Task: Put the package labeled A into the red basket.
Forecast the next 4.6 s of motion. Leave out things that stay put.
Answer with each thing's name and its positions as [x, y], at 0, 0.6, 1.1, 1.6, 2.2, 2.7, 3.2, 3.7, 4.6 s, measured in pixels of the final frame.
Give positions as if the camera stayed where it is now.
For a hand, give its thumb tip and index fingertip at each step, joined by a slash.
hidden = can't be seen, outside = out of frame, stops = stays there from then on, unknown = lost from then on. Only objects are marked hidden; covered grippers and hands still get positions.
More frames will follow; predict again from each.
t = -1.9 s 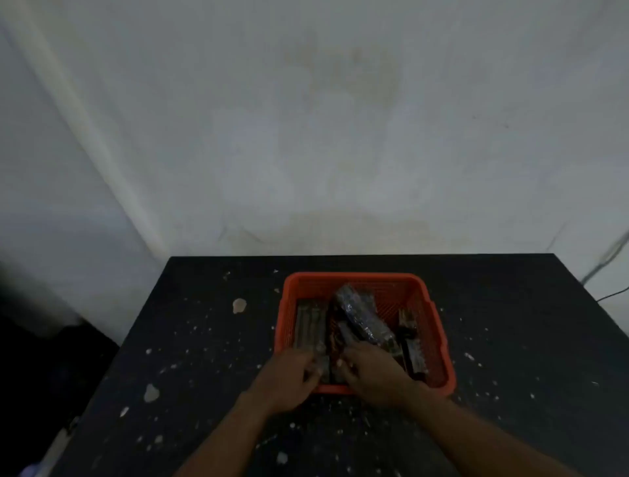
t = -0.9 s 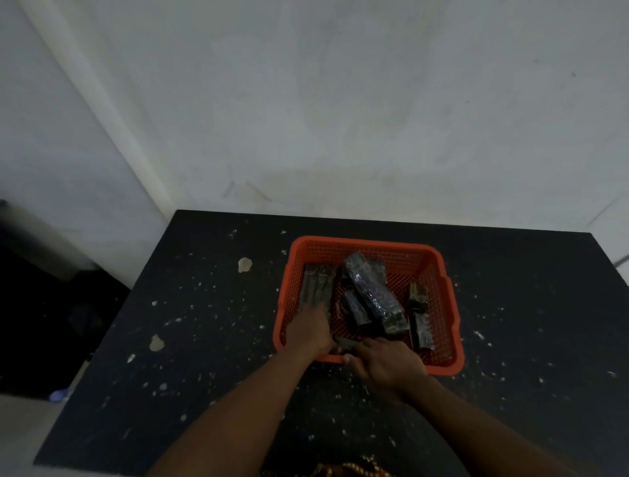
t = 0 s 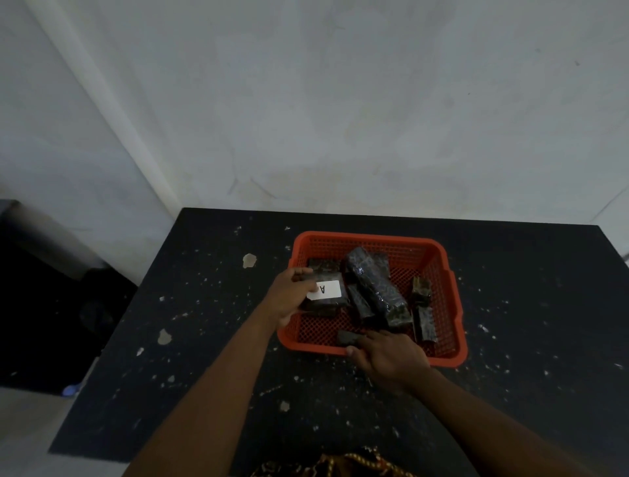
small flat dark package labeled A: [323, 292] [330, 294] [327, 322] [327, 334] [319, 327] stops
long flat dark package labeled A: [322, 267] [322, 267] [322, 267] [322, 267] [331, 256] [334, 263] [327, 258] [333, 256] [321, 254]
left hand: [319, 290]/[315, 272] [321, 288]/[316, 273] [334, 309]/[342, 301] [337, 321]/[336, 308] [327, 288]/[312, 265] [325, 284]/[329, 285] [322, 254]/[320, 267] [320, 257]/[322, 259] [314, 262]/[319, 253]

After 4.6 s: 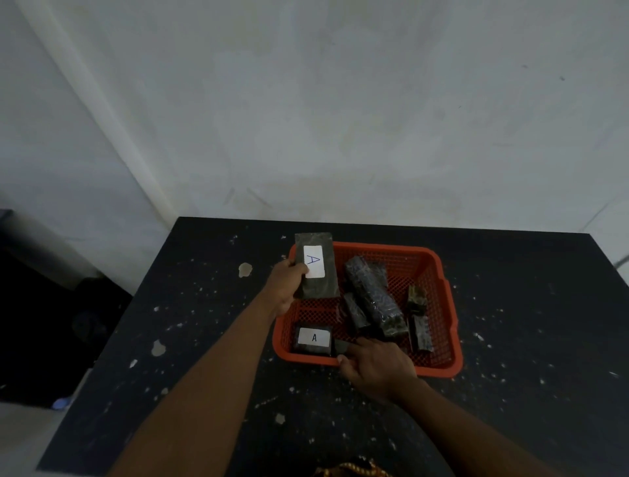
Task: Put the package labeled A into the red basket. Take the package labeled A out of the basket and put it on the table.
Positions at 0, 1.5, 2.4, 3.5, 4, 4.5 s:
long flat dark package labeled A: [316, 265] [323, 289] [317, 282] [320, 296] stops
long shiny plastic-wrapped package labeled A: [375, 296] [375, 296] [375, 296] [385, 255] [406, 262] [499, 327]
left hand: [309, 271]/[315, 263] [327, 265]/[330, 261] [341, 297]/[341, 283] [366, 366]/[356, 360] [393, 373]/[388, 355] [443, 372]/[432, 367]
right hand: [338, 354]/[339, 342] [338, 352]/[336, 335] [354, 334]/[359, 338] [421, 274]/[398, 270] [438, 276]/[436, 280] [536, 351]/[530, 352]

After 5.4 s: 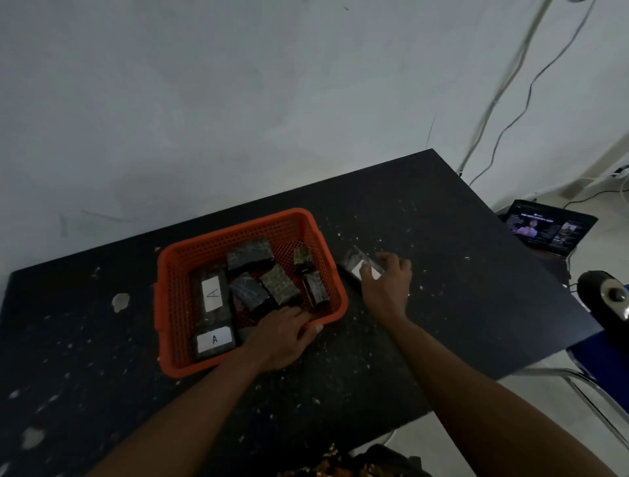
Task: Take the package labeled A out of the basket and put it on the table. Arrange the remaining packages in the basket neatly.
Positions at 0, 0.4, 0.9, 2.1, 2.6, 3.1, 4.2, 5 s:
long shiny plastic-wrapped package labeled A: [366, 272] [381, 277] stops
small black block package labeled A: [251, 292] [251, 292] [242, 287] [249, 271] [250, 279] [239, 290] [244, 278] [245, 278]
left hand: [318, 322]/[313, 323] [250, 337]/[251, 345] [230, 338]/[215, 363] [232, 339]/[219, 360] [232, 340]/[221, 358] [233, 338]/[219, 360] [231, 338]/[218, 361] [259, 336]/[249, 349]
right hand: [365, 263]/[377, 255] [263, 296]/[266, 284] [230, 294]/[238, 266] [257, 296]/[266, 264] [245, 286]/[257, 265] [237, 301]/[249, 274] [251, 286]/[254, 259] [263, 290]/[293, 257]

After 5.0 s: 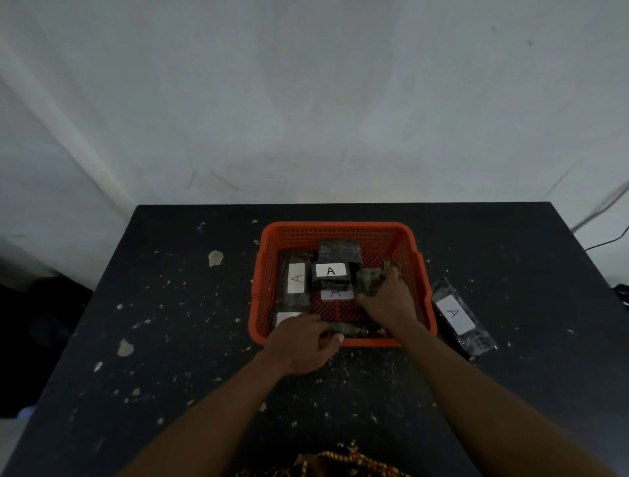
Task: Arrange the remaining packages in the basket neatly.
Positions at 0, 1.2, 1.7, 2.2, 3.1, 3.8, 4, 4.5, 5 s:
wide dark block package with large A label: [339, 252] [339, 252] [339, 252] [339, 252] [339, 252] [333, 248] [331, 248] [333, 232] [339, 242]
left hand: [343, 334]/[327, 342] [343, 334]/[336, 333] [343, 333]/[332, 338] [343, 334]/[327, 343] [339, 323]/[326, 331] [267, 260]/[266, 257] stops
right hand: [352, 291]/[385, 269] [378, 309]/[393, 274] [372, 303]/[393, 274] [366, 305]/[386, 276] [357, 267]/[375, 261] [317, 246]/[354, 236] [308, 252]/[349, 238] [318, 231]/[349, 221] [337, 260]/[350, 228]

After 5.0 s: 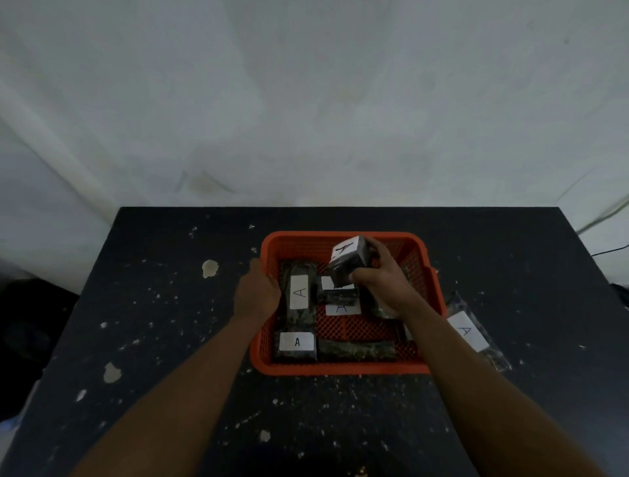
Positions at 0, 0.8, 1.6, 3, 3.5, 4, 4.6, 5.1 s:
wide dark block package with large A label: [349, 258] [354, 259] [333, 256] [340, 261] stops
small olive cube package labeled A: [403, 278] [403, 278] [403, 278] [403, 278] [402, 275] [400, 276] [401, 253] [402, 252]
left hand: [268, 277]/[267, 272] [268, 275]/[268, 273] [268, 275]/[269, 273] [369, 277]/[367, 272] [417, 288]/[405, 263] [414, 287]/[403, 258] [402, 273]/[402, 239] [414, 265]/[404, 238]
right hand: [348, 279]/[359, 241] [350, 264]/[364, 246] [345, 253]/[352, 245] [430, 292]/[437, 290] [432, 292]/[429, 300] stops

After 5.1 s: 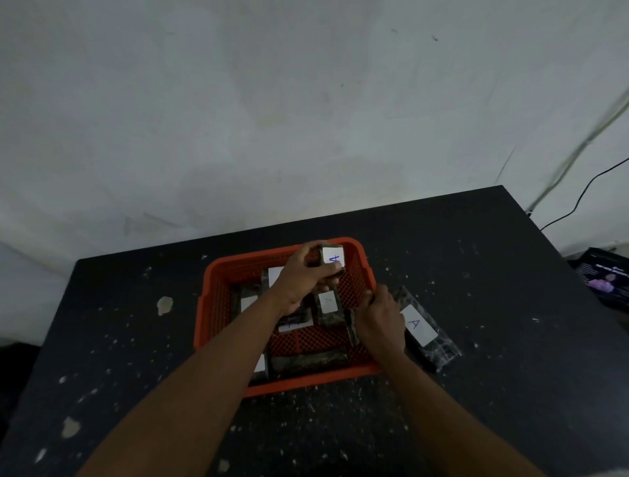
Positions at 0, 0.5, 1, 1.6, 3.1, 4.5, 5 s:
small olive cube package labeled A: [331, 259] [337, 266] [347, 274] [346, 269] [346, 270] [346, 270] hidden
small narrow gray package labeled A: [352, 328] [352, 328] [352, 328] [352, 328] [358, 295] [360, 320] [353, 286]
left hand: [340, 269]/[331, 245] [332, 266]/[338, 250] [343, 265]/[345, 254] [352, 276]/[345, 258] [369, 318]/[358, 272] [369, 316]/[353, 289] [359, 306]/[347, 262]
right hand: [369, 290]/[367, 302] [369, 291]/[367, 301] [369, 293]/[367, 302] [369, 292]/[367, 301] [380, 318]/[369, 323] [381, 320]/[371, 315] [380, 319]/[371, 317]

